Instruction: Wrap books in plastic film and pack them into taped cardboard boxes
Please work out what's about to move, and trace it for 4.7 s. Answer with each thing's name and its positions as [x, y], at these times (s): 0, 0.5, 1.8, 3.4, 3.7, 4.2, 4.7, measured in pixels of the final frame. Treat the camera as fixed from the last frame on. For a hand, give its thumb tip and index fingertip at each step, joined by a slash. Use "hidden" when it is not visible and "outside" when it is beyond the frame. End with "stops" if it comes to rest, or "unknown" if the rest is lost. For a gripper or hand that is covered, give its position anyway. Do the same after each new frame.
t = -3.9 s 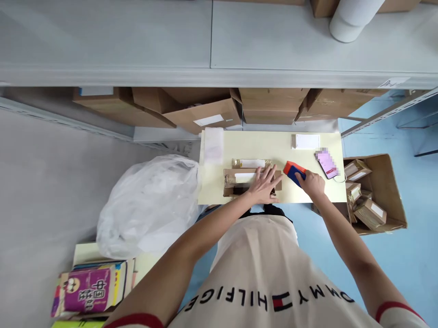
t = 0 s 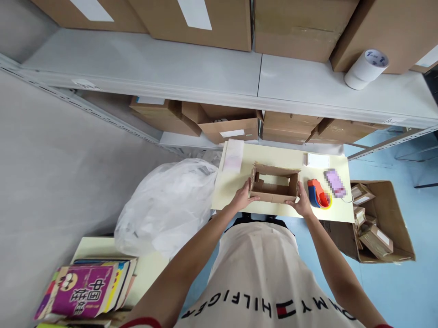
small book wrapped in white film: [233, 156] [233, 156] [233, 154] [272, 182] [272, 182] hidden hidden
left hand: [260, 197]/[252, 177] [244, 183]/[240, 172] [226, 163]/[224, 162] [257, 199]/[251, 174] [249, 208]/[257, 184] [250, 185]/[252, 175] [250, 183]/[250, 168]
right hand: [284, 200]/[299, 181] [285, 201]/[300, 184] [287, 199]/[299, 182] [301, 188]/[302, 174] [298, 197]/[287, 186] [294, 184]/[294, 177] [291, 186]/[288, 176]

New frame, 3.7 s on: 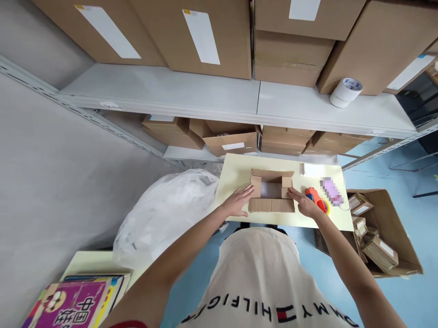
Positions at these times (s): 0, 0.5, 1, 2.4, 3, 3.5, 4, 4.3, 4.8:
orange and blue tape dispenser: [318, 201] [318, 201] [318, 201] [288, 187] [284, 189] [287, 191] [288, 190] [287, 189] [311, 194]
left hand: [249, 216]/[257, 192] [250, 193]/[251, 183] [250, 191]/[250, 177] [268, 206]/[269, 190] [270, 182]/[268, 183] [250, 185]/[249, 186] [254, 190]/[251, 181] [264, 208]/[261, 176] [262, 205]/[263, 177]
right hand: [297, 204]/[285, 193] [292, 191]/[291, 185] [289, 193]/[286, 184] [295, 179]/[297, 185] [291, 181]/[292, 186] [292, 183]/[293, 188] [292, 184]/[293, 188] [292, 184]/[293, 188] [311, 188]/[313, 192]

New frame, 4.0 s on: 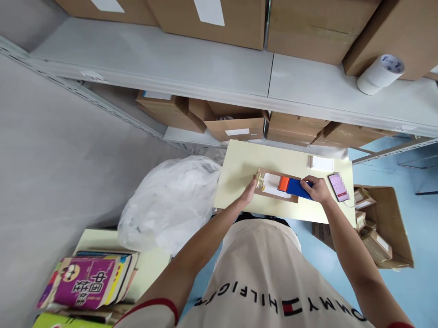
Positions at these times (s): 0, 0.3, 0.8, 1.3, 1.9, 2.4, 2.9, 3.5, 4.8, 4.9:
small cardboard box: [276, 186] [277, 186] [281, 184] [281, 183] [280, 184] [281, 185] [277, 186] [268, 186] [265, 190] [265, 190]
orange and blue tape dispenser: [295, 188] [294, 187] [317, 192] [317, 191] [314, 186] [320, 192] [317, 198] [317, 198] [310, 209] [311, 210]
left hand: [258, 183]/[254, 172] [267, 202]/[266, 169] [265, 198]/[268, 170] [290, 209]/[296, 185] [302, 212]/[302, 188] [265, 186]/[256, 171] [262, 194]/[258, 175] [253, 175]/[249, 168] [315, 188]/[308, 196] [314, 194]/[307, 196]
right hand: [300, 181]/[300, 185] [299, 181]/[299, 185] [319, 185]/[320, 189] [321, 186]/[321, 191] [314, 184]/[318, 188] [317, 197]/[316, 193] [290, 203]/[297, 185] [291, 184]/[292, 184] [316, 219]/[307, 220] [317, 219]/[308, 221]

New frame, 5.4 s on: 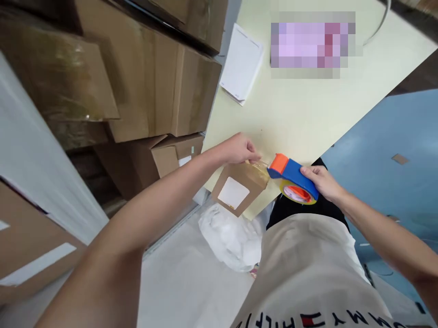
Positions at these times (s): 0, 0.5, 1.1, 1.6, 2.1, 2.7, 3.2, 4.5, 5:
small cardboard box: [239, 187] [242, 190] [236, 196] [236, 188] [237, 188] [240, 187] [239, 184] [236, 181] [230, 183]
orange and blue tape dispenser: [294, 179] [290, 190] [282, 190] [264, 166] [250, 158] [282, 183] [288, 200] [260, 170] [253, 161]
left hand: [261, 160]/[255, 165] [254, 170]/[256, 154] [256, 186]/[264, 165] [239, 170]/[235, 152] [232, 163]/[226, 146] [237, 164]/[231, 152] [225, 162]/[217, 151] [228, 169]/[202, 165] [226, 167]/[203, 153]
right hand: [301, 169]/[298, 182] [292, 180]/[293, 195] [284, 180]/[283, 192] [262, 149]/[262, 161] [249, 166]/[248, 139] [290, 191]/[277, 163] [293, 208]/[287, 179] [268, 176]/[258, 151] [265, 167]/[248, 147]

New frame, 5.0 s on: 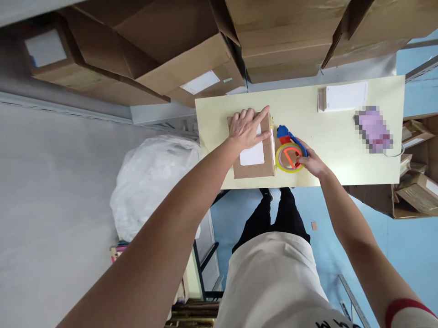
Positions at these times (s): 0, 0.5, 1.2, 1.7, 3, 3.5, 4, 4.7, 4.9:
small cardboard box: [253, 147] [257, 150] [250, 141] [248, 141] [245, 141] [245, 141] [245, 141] [259, 155] [263, 156]
orange and blue tape dispenser: [290, 150] [295, 175] [308, 177] [305, 173] outside hidden hidden hidden hidden
left hand: [269, 134]/[264, 107] [265, 138]/[247, 112] [281, 146]/[275, 117] [279, 139]/[271, 111] unknown
right hand: [296, 162]/[292, 139] [299, 185]/[301, 163] [314, 178]/[301, 155] [312, 177]/[292, 163] [302, 125]/[342, 24] unknown

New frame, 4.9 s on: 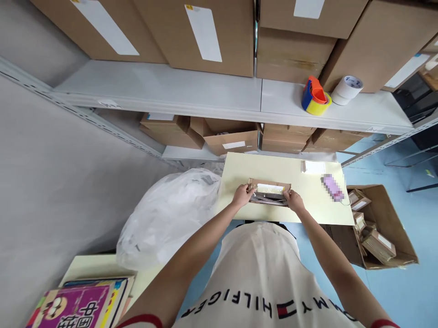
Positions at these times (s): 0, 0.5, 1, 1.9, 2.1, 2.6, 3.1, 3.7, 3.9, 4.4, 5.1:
white label sheet: [315, 167] [315, 167] [315, 167] [310, 158] [311, 156] [309, 158] [307, 159] [316, 157] [317, 159] [296, 177] [246, 190]
left hand: [254, 187]/[252, 190] [262, 202]/[264, 191] [273, 183]/[272, 180] [297, 159]/[297, 160] [295, 155]/[295, 156] [311, 158]/[310, 164] [307, 155]/[305, 159] [313, 153]/[311, 155] [309, 164]/[302, 164] [294, 177]/[288, 181] [258, 197]/[258, 202]
right hand: [284, 190]/[286, 195] [278, 203]/[277, 191] [296, 187]/[296, 178] [310, 167]/[313, 158] [314, 162]/[312, 159] [311, 162]/[309, 164] [316, 166]/[313, 161] [317, 159]/[315, 154] [320, 161]/[319, 157] [292, 185]/[286, 182] [257, 199]/[253, 201]

